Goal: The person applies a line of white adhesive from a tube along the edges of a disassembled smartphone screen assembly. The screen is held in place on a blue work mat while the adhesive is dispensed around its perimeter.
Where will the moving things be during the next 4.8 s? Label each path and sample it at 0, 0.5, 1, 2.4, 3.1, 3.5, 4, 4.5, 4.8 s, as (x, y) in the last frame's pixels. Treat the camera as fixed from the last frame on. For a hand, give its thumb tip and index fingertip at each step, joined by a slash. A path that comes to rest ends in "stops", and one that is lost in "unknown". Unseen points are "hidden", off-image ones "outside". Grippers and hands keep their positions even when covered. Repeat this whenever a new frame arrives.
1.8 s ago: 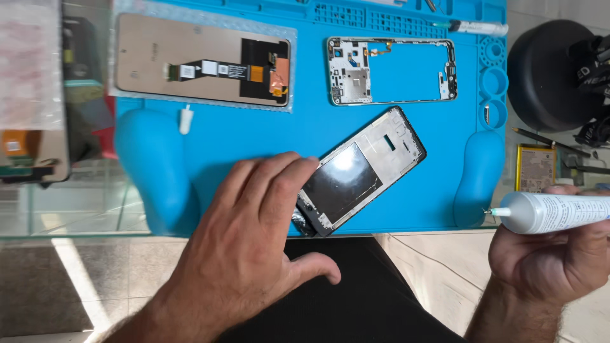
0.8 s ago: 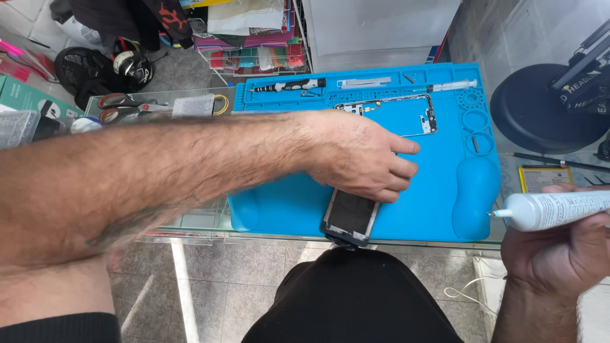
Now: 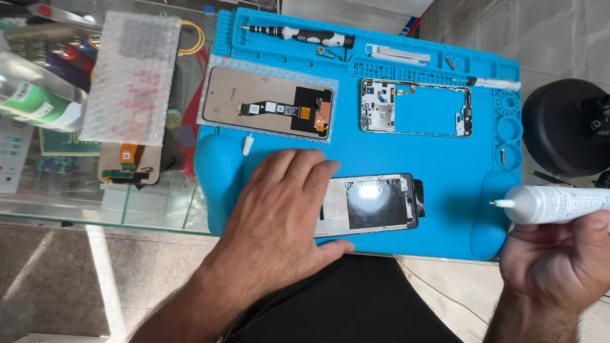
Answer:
white adhesive tube: (562, 204) (545, 188) (535, 194) (496, 179) (491, 177) (502, 179) (492, 180) (494, 179) (497, 179)
left hand: (354, 252)/(335, 166) (322, 253)/(316, 167) (318, 251)/(309, 175) (314, 250)/(306, 170) (313, 250)/(305, 170) (314, 252)/(304, 171) stops
right hand: (603, 218)/(593, 187) (583, 196)/(563, 170) (572, 204)/(550, 184) (515, 181)/(502, 190) (503, 179)/(491, 197) (519, 181)/(510, 179) (503, 184)/(494, 191) (506, 181)/(498, 193) (508, 180)/(501, 182)

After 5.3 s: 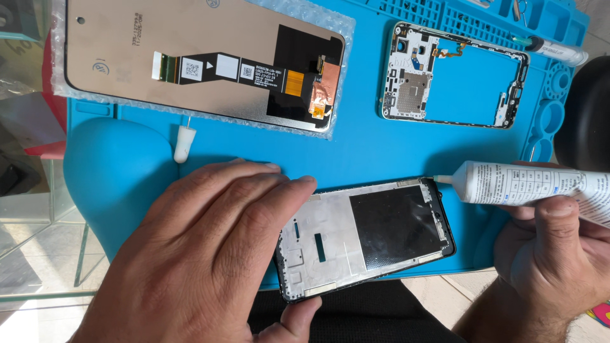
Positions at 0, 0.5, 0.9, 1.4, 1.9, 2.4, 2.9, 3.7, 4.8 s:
white adhesive tube: (539, 188) (544, 191) (541, 189) (542, 193) (545, 194) (545, 192) (547, 198) (540, 214) (535, 235)
left hand: (314, 308)/(305, 187) (314, 309)/(305, 187) (313, 311)/(306, 185) (315, 312)/(304, 185) (315, 311)/(304, 183) (316, 311)/(303, 184) (317, 310)/(301, 185) (321, 322)/(303, 185) (322, 324)/(315, 192)
right hand: (565, 197)/(552, 182) (578, 203)/(559, 185) (566, 199)/(548, 181) (567, 199)/(549, 198) (568, 203)/(543, 211) (566, 202)/(535, 217) (566, 208)/(541, 213) (560, 230)/(548, 204) (554, 253)/(548, 234)

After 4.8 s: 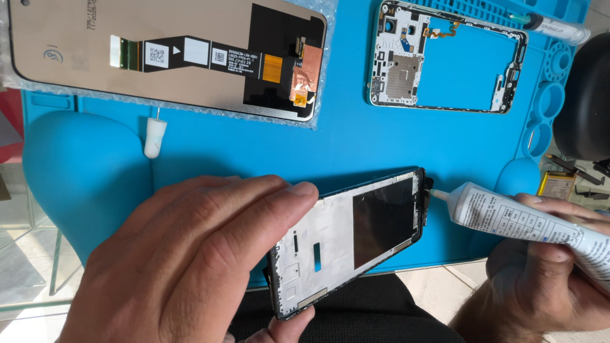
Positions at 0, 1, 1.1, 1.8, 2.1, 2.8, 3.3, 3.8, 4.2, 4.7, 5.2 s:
white adhesive tube: (534, 226) (535, 217) (535, 215) (534, 226) (561, 213) (549, 268) (543, 264) (543, 260) (542, 260) (538, 265) (538, 265)
left hand: (314, 324)/(301, 189) (309, 316)/(299, 186) (309, 317)/(299, 185) (308, 319)/(297, 185) (302, 314)/(288, 187) (292, 307)/(287, 182) (292, 309)/(288, 183) (298, 314)/(289, 188) stops
right hand: (553, 245)/(547, 225) (554, 234)/(547, 214) (552, 233)/(553, 214) (550, 244)/(550, 224) outside/(576, 204) (559, 276)/(563, 259) (549, 275)/(564, 258) (549, 267)/(558, 252) (549, 263)/(555, 253) (543, 261)/(561, 261) (549, 261)/(559, 262)

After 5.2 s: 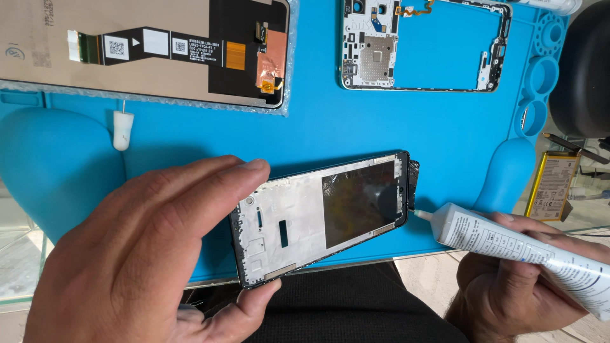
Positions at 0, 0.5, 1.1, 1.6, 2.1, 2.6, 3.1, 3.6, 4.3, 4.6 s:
left hand: (269, 301)/(249, 174) (265, 299)/(247, 172) (264, 300)/(246, 173) (263, 296)/(249, 176) (262, 301)/(253, 182) (262, 298)/(255, 181) (265, 299)/(255, 185) stops
right hand: (530, 242)/(543, 243) (526, 247)/(545, 242) (524, 254)/(544, 249) (522, 260)/(541, 254) (516, 265)/(534, 254) (516, 267)/(533, 250) (520, 263)/(537, 248) (524, 258)/(541, 247) (526, 253)/(543, 244) (528, 254)/(543, 245)

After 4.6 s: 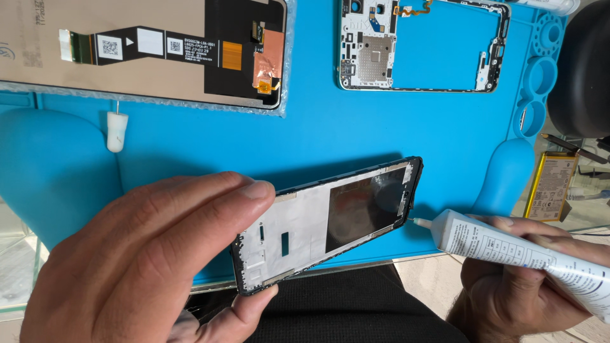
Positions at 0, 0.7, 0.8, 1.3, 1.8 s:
white adhesive tube: (522, 252) (519, 255) (520, 253) (536, 254) (567, 251)
left hand: (262, 306)/(253, 190) (262, 305)/(253, 188) (261, 305)/(252, 188) (256, 298)/(244, 178) (261, 281)/(252, 167)
right hand: (529, 257)/(544, 248) (527, 259)/(540, 247) (527, 260)/(540, 247) (546, 261)/(553, 247) outside

